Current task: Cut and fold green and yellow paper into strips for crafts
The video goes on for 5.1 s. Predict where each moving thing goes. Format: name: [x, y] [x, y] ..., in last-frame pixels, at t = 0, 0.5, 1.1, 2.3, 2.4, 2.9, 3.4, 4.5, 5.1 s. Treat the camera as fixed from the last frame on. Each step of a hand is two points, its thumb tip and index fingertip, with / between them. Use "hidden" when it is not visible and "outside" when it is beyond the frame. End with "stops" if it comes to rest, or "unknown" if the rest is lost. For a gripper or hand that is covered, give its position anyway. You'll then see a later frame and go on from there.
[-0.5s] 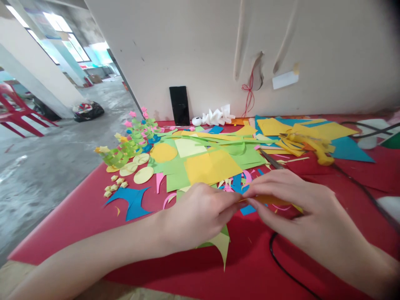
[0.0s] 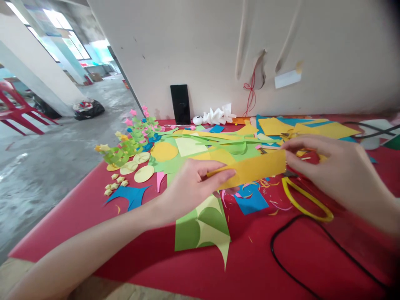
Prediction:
yellow paper strip: [249, 170] [252, 173] [241, 160] [243, 184] [240, 182] [250, 188] [247, 185] [232, 229] [263, 189]
left hand: [235, 171]/[225, 190] [245, 189]/[247, 163] [237, 171]/[240, 168] [238, 182]/[237, 176] [238, 178]/[237, 178] [236, 190]/[249, 175] [244, 195]/[249, 181] [247, 203]/[247, 218] [238, 194]/[240, 212]
right hand: [284, 155]/[280, 156] [257, 188]/[256, 184] [254, 196]/[258, 194] [254, 193]/[243, 174] [254, 192]/[242, 175] [249, 193]/[242, 185] [256, 192]/[261, 178] [253, 195]/[252, 200] [273, 171]/[265, 163]

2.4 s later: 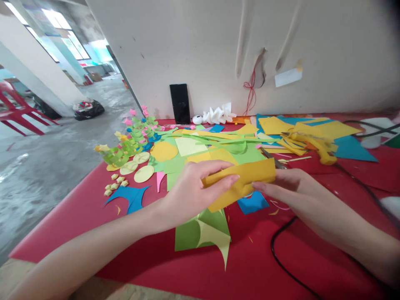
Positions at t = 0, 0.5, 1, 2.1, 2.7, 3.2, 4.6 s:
yellow paper strip: [241, 182] [250, 188] [247, 185] [232, 229] [263, 189] [260, 202] [246, 205]
left hand: [239, 178]/[237, 178] [237, 189]/[249, 174] [245, 195]/[250, 181] [248, 203]/[247, 218] [238, 193]/[240, 212] [242, 208]/[238, 222] [237, 195]/[245, 200]
right hand: [254, 191]/[243, 175] [249, 192]/[243, 185] [256, 191]/[262, 177] [254, 195]/[252, 200] [273, 170]/[265, 162] [253, 197]/[252, 200] [259, 202]/[255, 211]

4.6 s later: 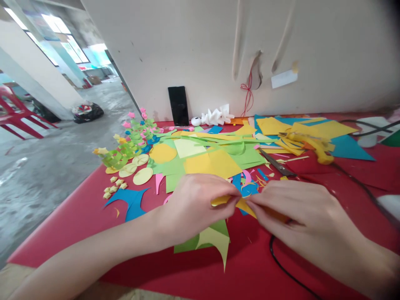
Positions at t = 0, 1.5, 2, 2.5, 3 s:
yellow paper strip: [244, 206] [245, 207] [231, 184] [225, 177] [201, 127]
scissors with red and yellow handles: [286, 173] [286, 173] [286, 173] [308, 179] hidden
left hand: [235, 196]/[242, 200] [251, 209]/[236, 212] [235, 186]/[225, 197] [228, 179]/[224, 190] [203, 132]/[202, 142]
right hand: [256, 202]/[253, 212] [256, 179]/[254, 177] [284, 173]/[280, 157] [298, 176]/[293, 172] [298, 160]/[293, 168]

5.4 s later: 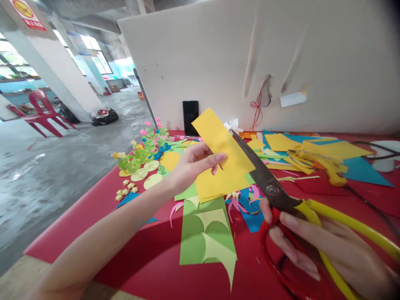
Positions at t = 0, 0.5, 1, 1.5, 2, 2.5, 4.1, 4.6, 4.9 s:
yellow paper strip: [224, 143] [232, 156] [231, 157] [233, 162] [237, 164] [235, 157] [254, 187] [249, 183] [247, 183]
scissors with red and yellow handles: [294, 212] [291, 213] [286, 213] [287, 216] [289, 217] [288, 215] hidden [296, 220] [293, 223]
left hand: [224, 157]/[225, 157] [235, 166]/[236, 170] [234, 168]/[231, 171] [235, 171]/[235, 173] [238, 175]/[236, 181] [236, 169]/[233, 173] [240, 172]/[235, 185] [238, 171]/[231, 183] [237, 169]/[230, 180]
right hand: [274, 219]/[267, 240] [273, 216]/[256, 226] [272, 214]/[268, 239] [268, 229]/[265, 258] [273, 237]/[260, 247] [268, 233]/[260, 247] unknown

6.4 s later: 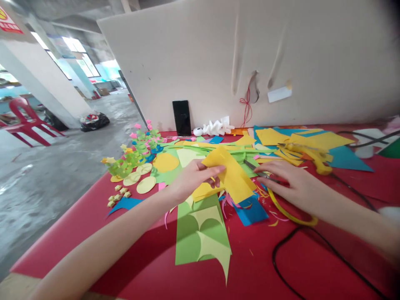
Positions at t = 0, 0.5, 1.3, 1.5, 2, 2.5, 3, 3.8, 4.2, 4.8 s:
yellow paper strip: [233, 175] [248, 171] [232, 189] [232, 193] [251, 220] [256, 206] [243, 205] [249, 203] [252, 192] [250, 202]
scissors with red and yellow handles: [283, 190] [287, 199] stops
left hand: [227, 169]/[225, 178] [216, 170]/[215, 158] [227, 168]/[243, 168] [233, 175]/[252, 178] [248, 198]/[258, 198] [256, 217]/[258, 197] [244, 188]/[257, 205] [247, 189]/[246, 187] [248, 204]/[256, 185] [257, 209]/[253, 194]
right hand: [263, 180]/[257, 177] [256, 178]/[258, 182] [241, 198]/[236, 194] [259, 183]/[253, 168] [259, 197]/[264, 192] [259, 196]/[262, 195] [263, 196]/[264, 195] [264, 192]/[260, 193] [258, 199]/[257, 197] [261, 201]/[265, 198]

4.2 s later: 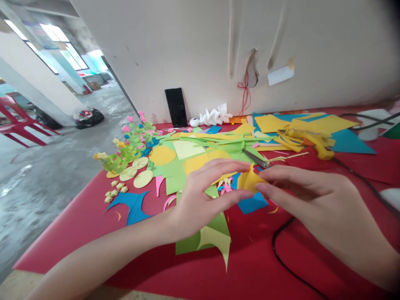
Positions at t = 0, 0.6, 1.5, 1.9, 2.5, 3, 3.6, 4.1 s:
yellow paper strip: [250, 181] [248, 191] [242, 227] [251, 240] [247, 241] [245, 242] [249, 238] [245, 251]
left hand: [246, 193]/[254, 173] [256, 198]/[251, 182] [257, 201]/[250, 202] [259, 200]/[252, 202] [257, 198]/[247, 206] [255, 198]/[245, 206] [257, 202]/[252, 209] [263, 220]/[255, 226]
right hand: [257, 188]/[256, 185] [260, 190]/[264, 186] [255, 198]/[254, 198] [257, 199]/[255, 202] [255, 200]/[254, 205] [250, 199]/[248, 204] [261, 197]/[265, 205] [249, 205]/[260, 221]

